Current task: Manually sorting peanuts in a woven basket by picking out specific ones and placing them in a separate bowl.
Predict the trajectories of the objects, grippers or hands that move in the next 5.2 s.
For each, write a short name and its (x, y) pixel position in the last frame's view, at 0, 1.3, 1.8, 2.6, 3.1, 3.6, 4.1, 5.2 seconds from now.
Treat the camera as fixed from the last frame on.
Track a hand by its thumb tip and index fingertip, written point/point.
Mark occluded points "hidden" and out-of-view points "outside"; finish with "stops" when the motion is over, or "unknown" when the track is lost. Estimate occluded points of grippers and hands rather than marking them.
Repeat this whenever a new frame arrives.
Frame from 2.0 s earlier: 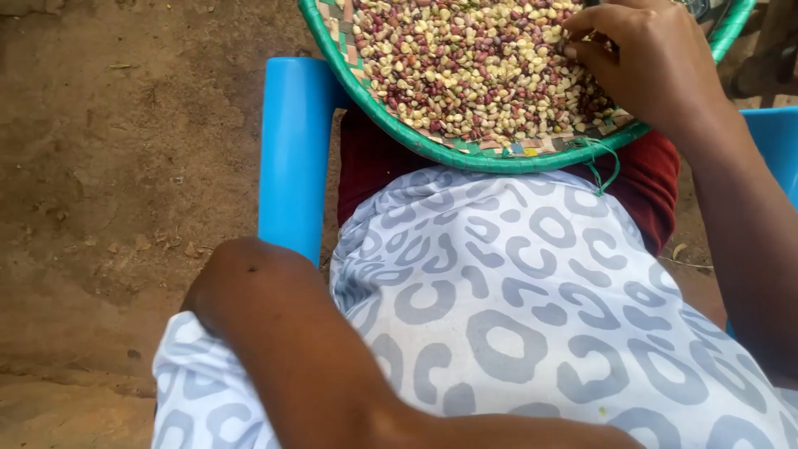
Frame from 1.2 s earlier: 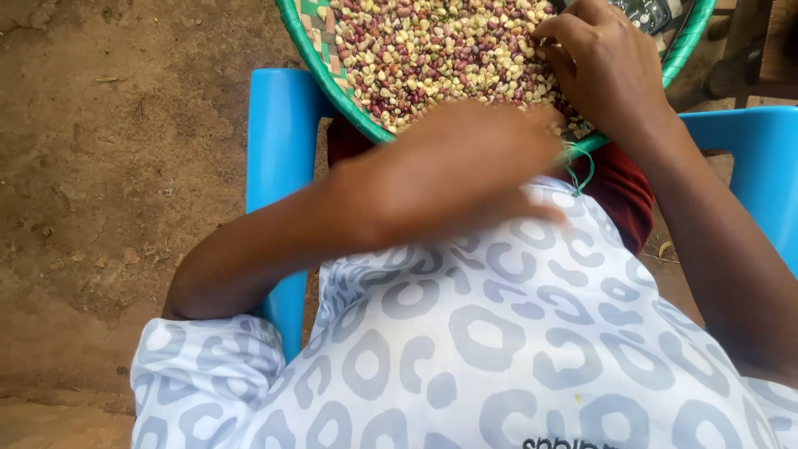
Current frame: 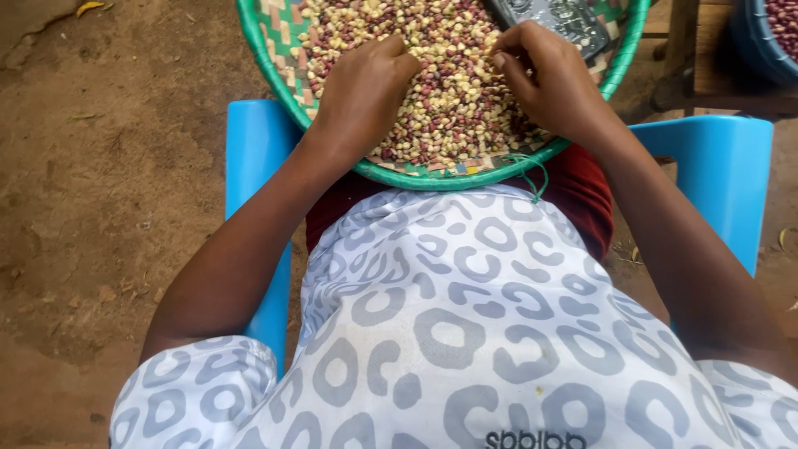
left hand: (395, 70)/(410, 71) (400, 65)/(417, 46) (419, 63)/(432, 46) (434, 61)/(464, 37) (400, 70)/(432, 52) (400, 71)/(422, 61) (398, 71)/(418, 63) (394, 65)/(414, 67)
right hand: (499, 58)/(501, 54) (435, 77)/(432, 65) (472, 38)/(476, 53) (475, 35)/(448, 72) (454, 54)/(458, 52) (462, 44)/(470, 58) (428, 80)/(430, 61) (436, 84)/(435, 72)

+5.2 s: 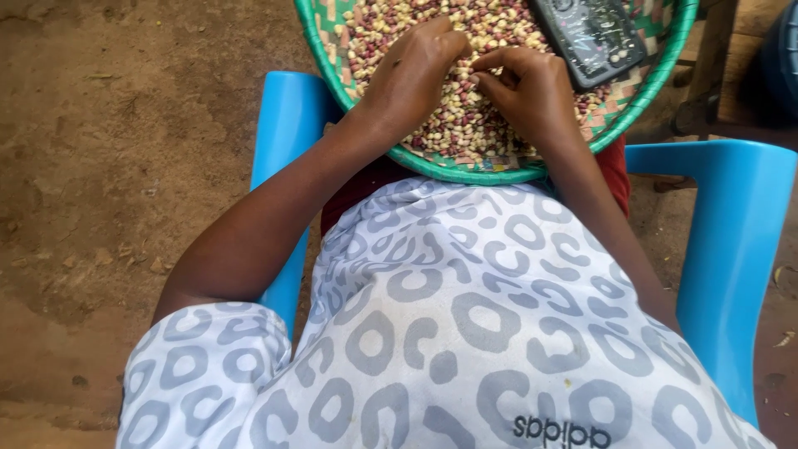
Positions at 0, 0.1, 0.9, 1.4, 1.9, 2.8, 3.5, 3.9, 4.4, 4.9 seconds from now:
left hand: (435, 55)/(455, 60) (437, 57)/(456, 60) (449, 61)/(471, 52) (449, 65)/(469, 55) (446, 61)/(458, 61) (458, 46)/(476, 42) (465, 46)/(479, 45) (485, 51)/(496, 47) (487, 50)/(500, 43) (490, 52)/(501, 35)
right hand: (473, 79)/(474, 68) (474, 79)/(475, 67) (478, 66)/(484, 63) (540, 27)/(538, 45) (500, 47)/(492, 54) (529, 44)/(522, 64) (512, 58)/(487, 56) (494, 58)/(481, 60) (486, 63)/(486, 55) (488, 58)/(491, 58)

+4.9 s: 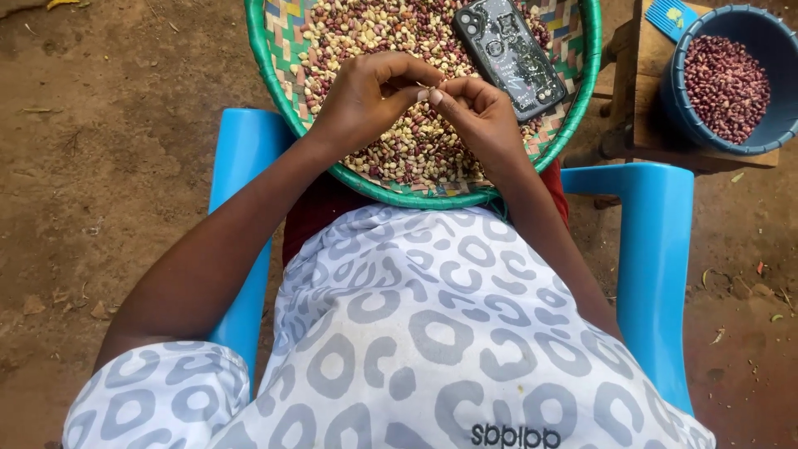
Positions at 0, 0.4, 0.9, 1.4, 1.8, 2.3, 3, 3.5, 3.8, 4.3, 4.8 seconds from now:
left hand: (433, 94)/(441, 79) (429, 88)/(437, 74) (438, 98)/(436, 82) (430, 84)/(433, 74) (426, 83)/(432, 70) (425, 81)/(432, 71) (420, 80)/(426, 64) (409, 78)/(422, 60) (408, 71)/(419, 57) (394, 79)/(423, 68) (424, 95)/(428, 94)
right hand: (433, 98)/(435, 97) (425, 109)/(431, 95) (417, 114)/(433, 99) (438, 91)/(433, 92) (449, 83)/(442, 93) (464, 73)/(451, 100) (486, 65)/(467, 98) (481, 78)/(468, 86) (457, 78)/(453, 78) (432, 114)/(435, 95) (448, 109)/(441, 99)

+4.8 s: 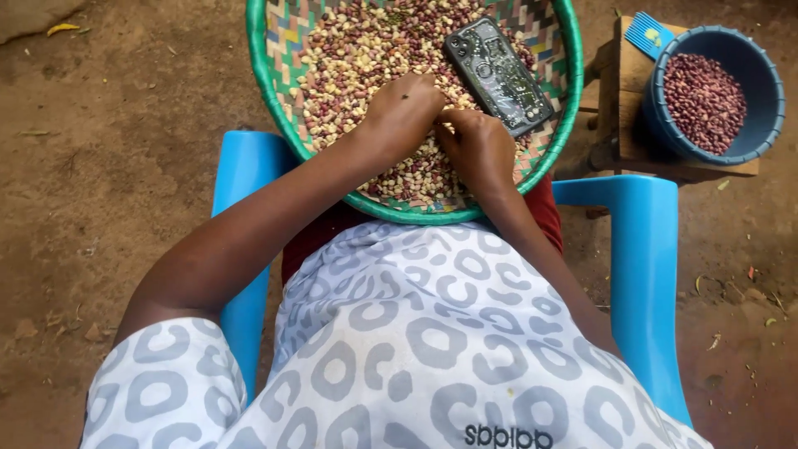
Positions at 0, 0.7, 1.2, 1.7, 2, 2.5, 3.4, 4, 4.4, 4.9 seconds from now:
left hand: (420, 116)/(423, 114) (421, 107)/(425, 119) (447, 97)/(455, 88) (454, 103)/(465, 100) (455, 97)/(460, 96) (423, 121)/(429, 124) (413, 110)/(417, 118) (446, 95)/(436, 99) (441, 103)/(442, 103) (417, 118)/(419, 126)
right hand: (443, 129)/(436, 120) (456, 101)/(467, 121) (470, 107)/(458, 113) (480, 86)/(454, 113) (477, 90)/(456, 112) (476, 92)/(472, 111) (472, 93)/(468, 114) (459, 99)/(440, 120) (456, 101)/(453, 119) (472, 116)/(466, 113)

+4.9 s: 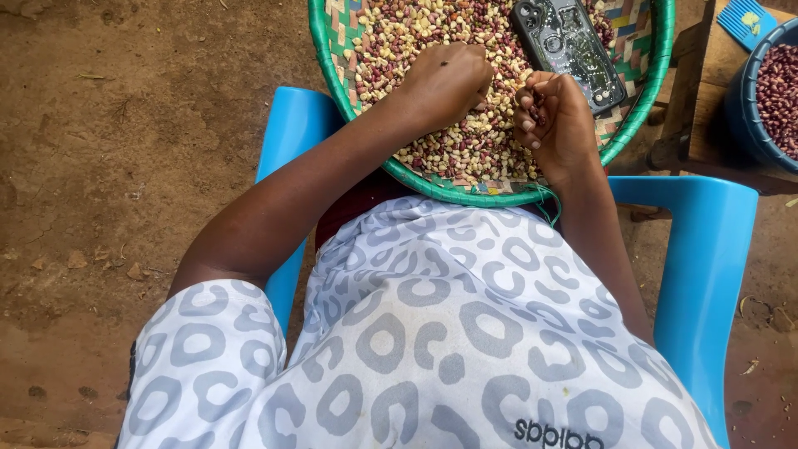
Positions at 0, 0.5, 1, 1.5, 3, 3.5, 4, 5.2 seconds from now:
left hand: (475, 89)/(476, 98) (517, 74)/(525, 65) (487, 94)/(484, 100) (484, 90)/(488, 98) (470, 83)/(480, 92) (480, 81)/(475, 87) (483, 74)/(493, 79) (507, 87)/(507, 83)
right hand: (541, 90)/(534, 86) (536, 69)/(521, 90) (535, 68)/(529, 90) (534, 69)/(529, 91) (538, 68)/(533, 94) (536, 69)/(529, 94) (532, 71)/(525, 95) (546, 64)/(536, 91)

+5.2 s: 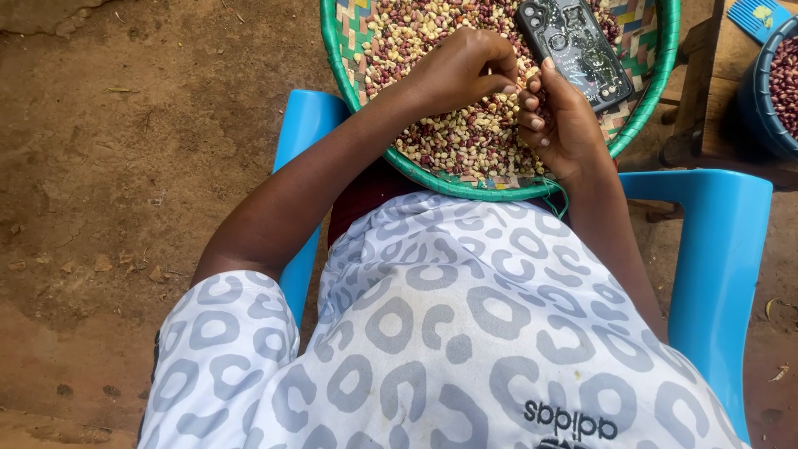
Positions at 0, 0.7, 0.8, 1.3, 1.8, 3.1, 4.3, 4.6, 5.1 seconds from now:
left hand: (509, 85)/(508, 81) (498, 67)/(492, 77) (504, 60)/(501, 64) (481, 98)/(494, 99) (471, 86)/(480, 94) (504, 106)/(496, 109) (498, 94)/(496, 99) (500, 91)/(503, 98) (515, 67)/(521, 77)

